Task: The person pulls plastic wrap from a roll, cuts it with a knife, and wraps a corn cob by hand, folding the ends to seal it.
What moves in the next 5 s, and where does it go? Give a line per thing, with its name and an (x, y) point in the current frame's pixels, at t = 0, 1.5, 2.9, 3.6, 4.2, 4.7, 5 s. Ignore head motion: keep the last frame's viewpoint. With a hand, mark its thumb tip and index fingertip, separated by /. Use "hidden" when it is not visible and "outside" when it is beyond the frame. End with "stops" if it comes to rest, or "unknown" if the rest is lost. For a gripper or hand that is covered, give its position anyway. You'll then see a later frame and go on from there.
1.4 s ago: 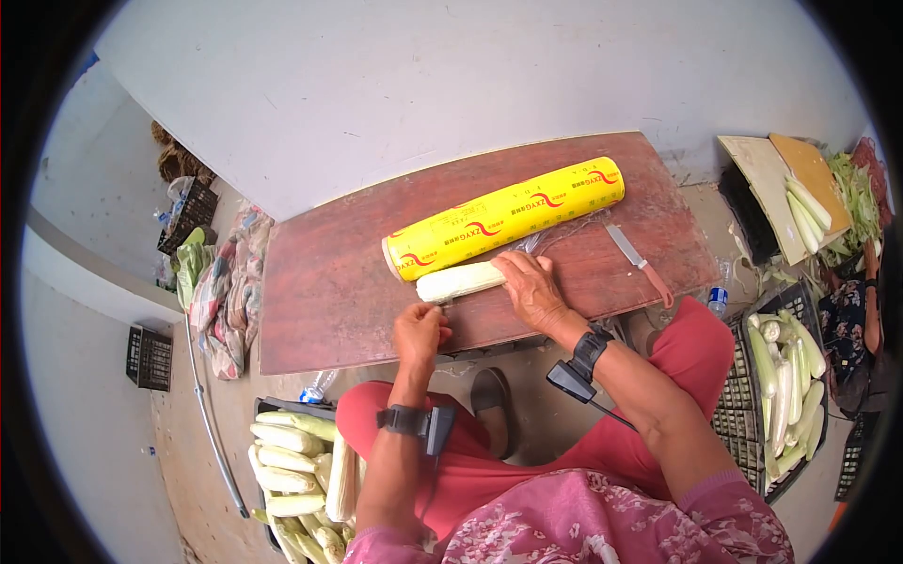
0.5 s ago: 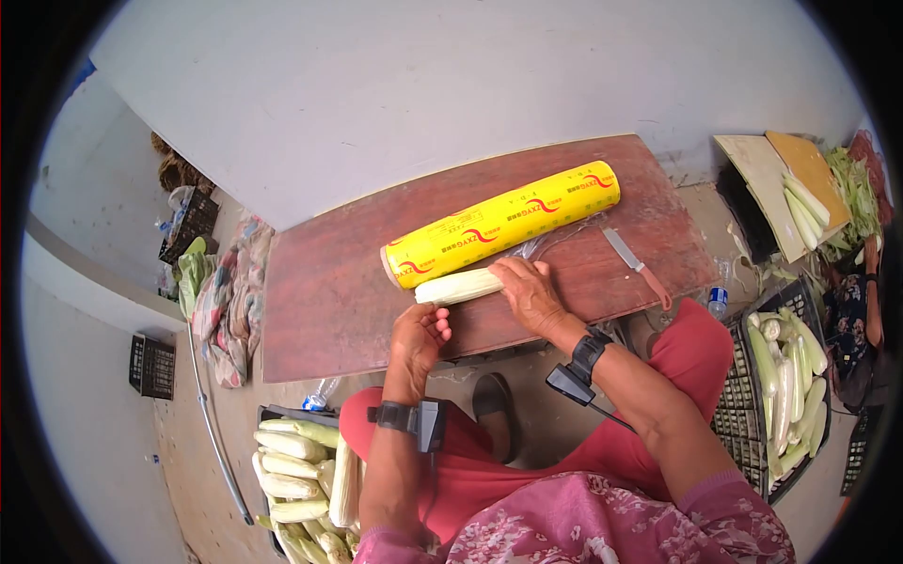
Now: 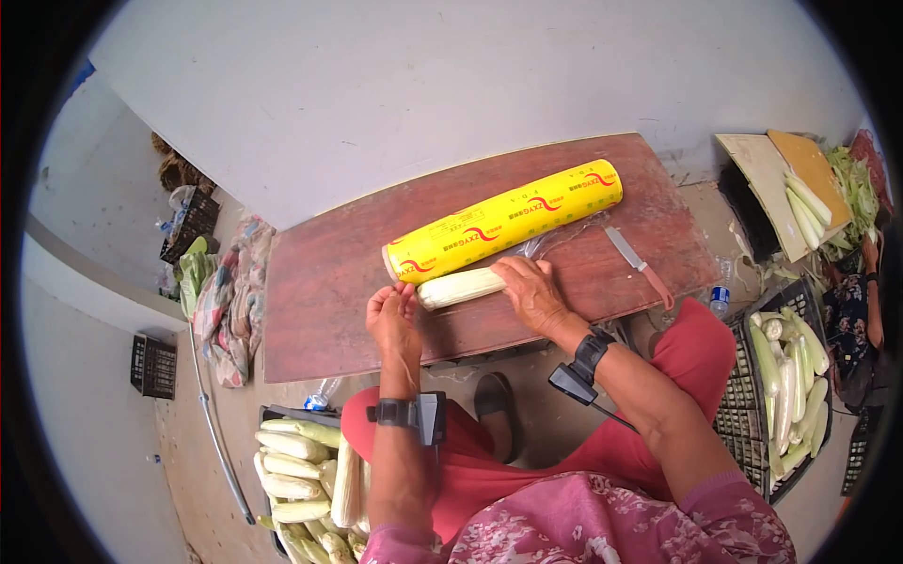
left hand: (394, 291)/(389, 287) (413, 285)/(408, 290) (466, 305)/(451, 271) stops
right hand: (510, 286)/(497, 267) (510, 289)/(497, 267) (505, 275)/(496, 266) (505, 283)/(498, 275) (555, 278)/(548, 257) (631, 263)/(639, 250) (644, 276)/(654, 280)

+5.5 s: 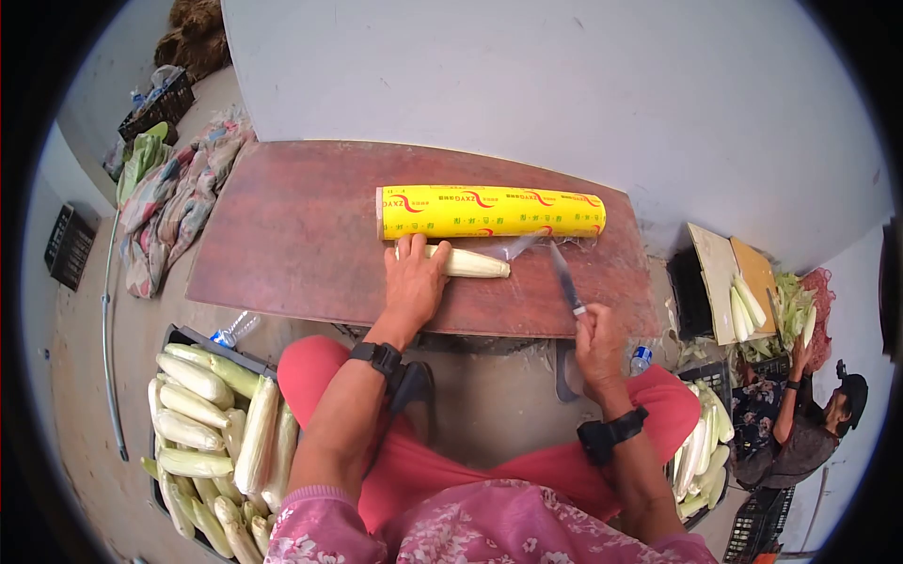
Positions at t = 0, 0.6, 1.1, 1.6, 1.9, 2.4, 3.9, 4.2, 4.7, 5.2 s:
pale corn cob: (450, 262) (448, 261) (449, 262) (451, 261) (451, 261) (452, 262) (448, 271) (444, 276) (442, 289) (444, 303)
knife with pink handle: (576, 303) (534, 282) (524, 273) (519, 286) (556, 317) (587, 291) (607, 284) stops
left hand: (443, 276)/(447, 245) (443, 275)/(446, 247) (443, 276)/(446, 246) (442, 277)/(446, 246) (441, 277)/(445, 247) (445, 280)/(446, 244) (435, 290)/(428, 249) (430, 296)/(418, 253) (425, 311)/(404, 271) (402, 331)/(380, 311)
right hand: (584, 321)/(587, 310) (547, 295)/(542, 282) (533, 290)/(532, 280) (536, 313)/(533, 308) (568, 322)/(567, 315) (590, 301)/(593, 295) (475, 292)/(478, 266) (474, 297)/(479, 271) (475, 311)/(480, 285) (476, 320)/(480, 297)

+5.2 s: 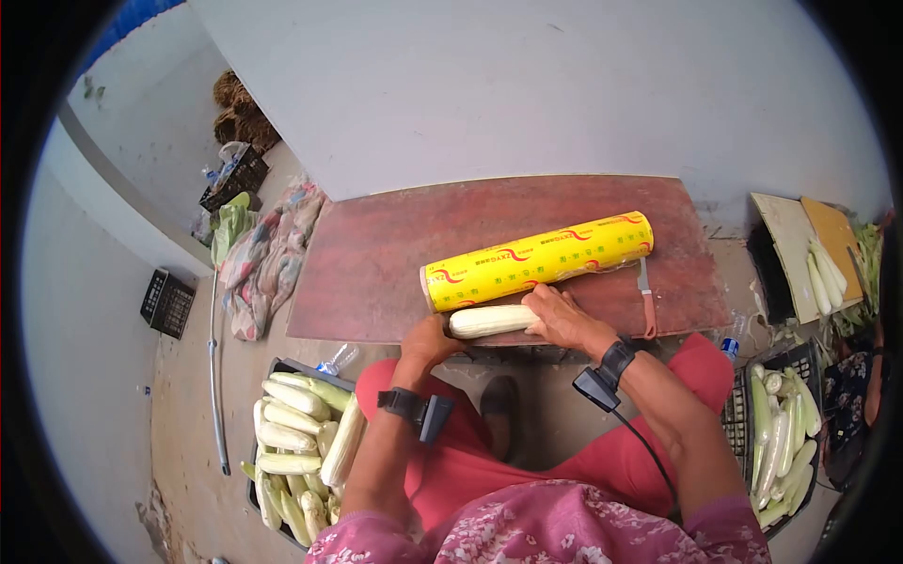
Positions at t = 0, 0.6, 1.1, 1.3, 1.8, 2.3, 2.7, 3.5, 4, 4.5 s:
left hand: (465, 348)/(447, 333) (514, 338)/(501, 302) (520, 333)/(502, 299) (518, 331)/(502, 299) (518, 329)/(502, 297) (518, 327)/(503, 298) (518, 327)/(501, 296) (515, 327)/(496, 297) stops
right hand: (530, 332)/(531, 310) (531, 329)/(530, 311) (558, 314)/(554, 297) (560, 270)/(556, 251) (530, 280)/(520, 231) (529, 277)/(529, 231) (527, 273)/(526, 233) (524, 274)/(522, 229) (526, 274)/(521, 225) (549, 258)/(547, 223)

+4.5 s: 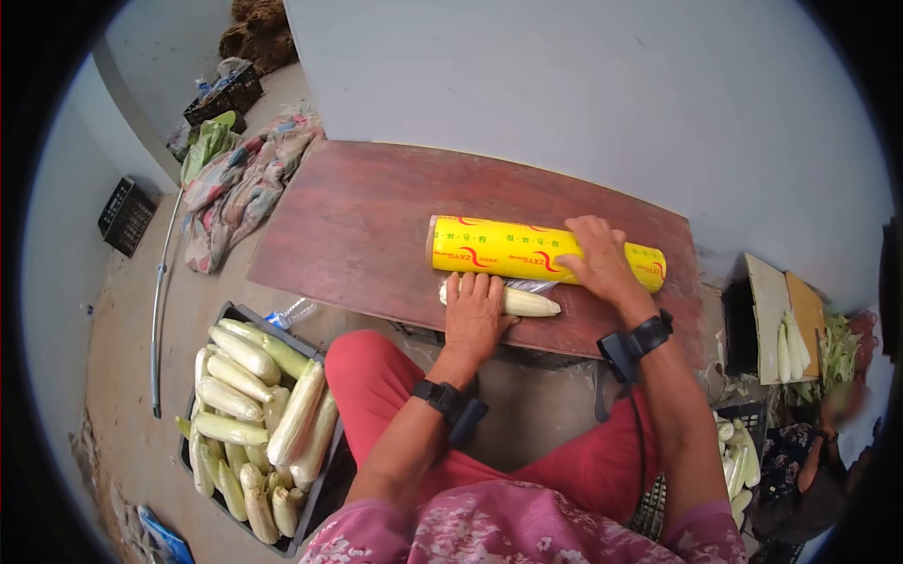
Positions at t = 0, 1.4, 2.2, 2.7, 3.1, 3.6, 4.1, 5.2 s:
knife with pink handle: hidden (579, 359) (570, 342) (571, 345) (570, 341) (569, 337) (575, 339) (516, 258)
right hand: (566, 263)/(573, 227) (590, 380)/(596, 352) (582, 364)/(584, 335) (583, 372)/(582, 343) (585, 370)/(584, 338) (584, 365)/(582, 334) (593, 362)/(591, 347) (530, 274)/(526, 264)

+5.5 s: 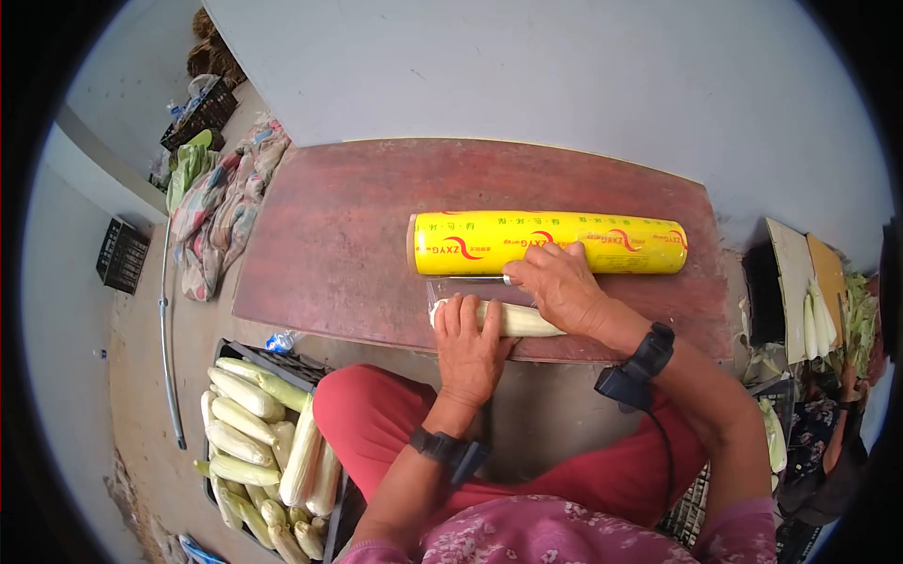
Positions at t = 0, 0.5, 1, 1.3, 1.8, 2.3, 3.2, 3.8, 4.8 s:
pale corn cob: (499, 319) (496, 319) (498, 319) (498, 320) (509, 320) (516, 317) (512, 316) (505, 319) (503, 342)
yellow plastic wrap roll: (547, 243) (547, 243) (548, 244) (551, 244) (561, 244) (556, 265) stops
knife with pink handle: (501, 279) (488, 288) (495, 286) (505, 287) (548, 288) (646, 294) (697, 312) (717, 316) (717, 316)
left hand: (510, 341)/(496, 303) (512, 341)/(495, 304) (511, 341)/(496, 304) (509, 342)/(495, 304) (510, 341)/(498, 304) (516, 339)/(503, 300) (523, 340)/(499, 302) (520, 339)/(497, 301) (495, 363)/(490, 316)
right hand: (533, 284)/(515, 278) (516, 293)/(503, 288) (520, 289)/(500, 281) (514, 294)/(513, 293) (538, 291)/(533, 289) (621, 299)/(614, 294) (688, 304)/(687, 301) (542, 340)/(544, 323) (537, 358)/(534, 336)

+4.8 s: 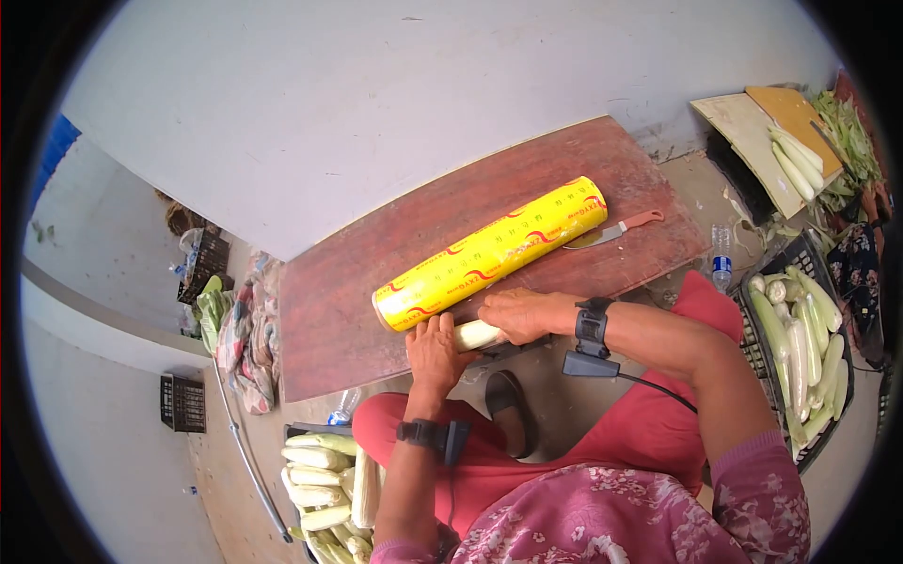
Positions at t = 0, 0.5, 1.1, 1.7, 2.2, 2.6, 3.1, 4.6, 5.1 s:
pale corn cob: (470, 336) (469, 344) (483, 356) (479, 220) (456, 220) (454, 229) (460, 231) (471, 258) (491, 263)
left hand: (475, 355)/(451, 320) (466, 353)/(453, 333) (468, 363)/(461, 338) (517, 264)/(494, 223) (489, 245)/(465, 225) (480, 259)/(453, 243) (494, 261)/(472, 237) (484, 281)/(505, 266) (519, 284)/(519, 266)
right hand: (502, 336)/(493, 321) (498, 351)/(494, 335) (501, 360)/(513, 356) (552, 150)/(491, 168) (473, 149)/(470, 159) (449, 200)/(466, 199) (451, 193)/(463, 186) (491, 167)/(472, 186) (471, 169)/(470, 196)

